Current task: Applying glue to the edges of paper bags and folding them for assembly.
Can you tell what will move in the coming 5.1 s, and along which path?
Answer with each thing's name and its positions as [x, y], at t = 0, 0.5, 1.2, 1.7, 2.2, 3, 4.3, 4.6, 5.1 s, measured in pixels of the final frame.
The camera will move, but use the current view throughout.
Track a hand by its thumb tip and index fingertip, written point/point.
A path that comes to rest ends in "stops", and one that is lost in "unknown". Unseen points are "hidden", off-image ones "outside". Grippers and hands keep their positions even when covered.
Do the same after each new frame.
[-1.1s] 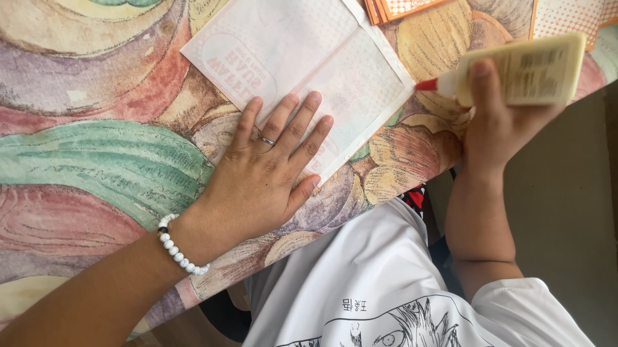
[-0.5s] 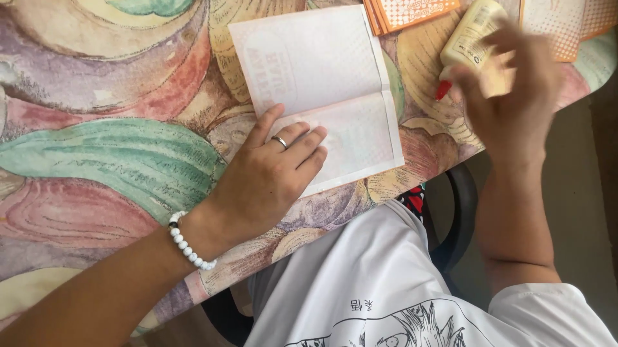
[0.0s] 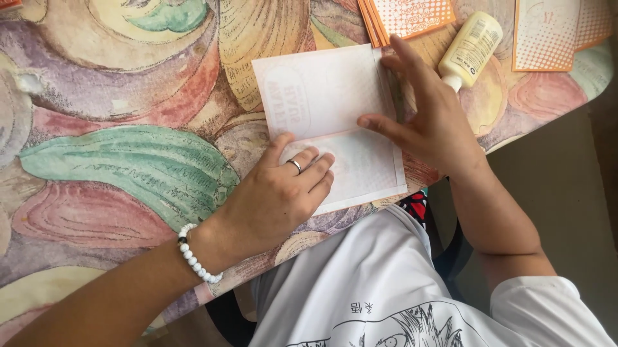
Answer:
orange and white paper bag: [330, 130] [330, 133] [343, 136] [357, 169] [423, 103] [401, 122] [366, 79] [378, 75] [375, 74]
left hand: [314, 186]/[327, 173] [310, 182]/[323, 166] [338, 198]/[323, 181] [378, 133]/[347, 129] [374, 105]/[369, 118] [370, 102]/[378, 82] [347, 72]/[342, 62] [329, 46]/[324, 43] [318, 62]/[313, 54]
right hand: [363, 120]/[400, 34] [397, 138]/[405, 33] [383, 133]/[397, 61] [395, 178]/[376, 175] [544, 125]/outside [433, 107]/[528, 12] [383, 71]/[395, 62] [425, 84]/[454, 2] [420, 61]/[437, 30]

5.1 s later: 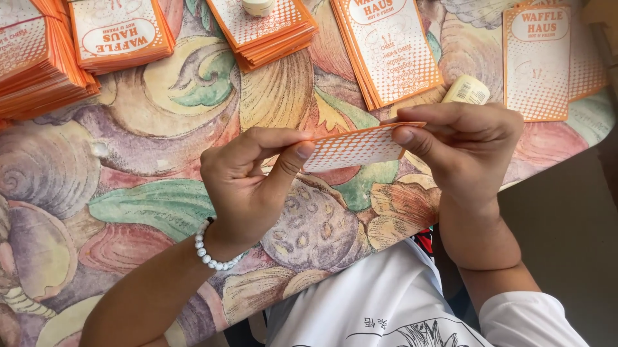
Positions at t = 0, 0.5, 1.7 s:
left hand: [306, 144]/[302, 138] [306, 144]/[299, 136] [294, 132]/[288, 123]
right hand: [396, 134]/[409, 110] [406, 123]/[417, 105] [423, 142]/[465, 69]

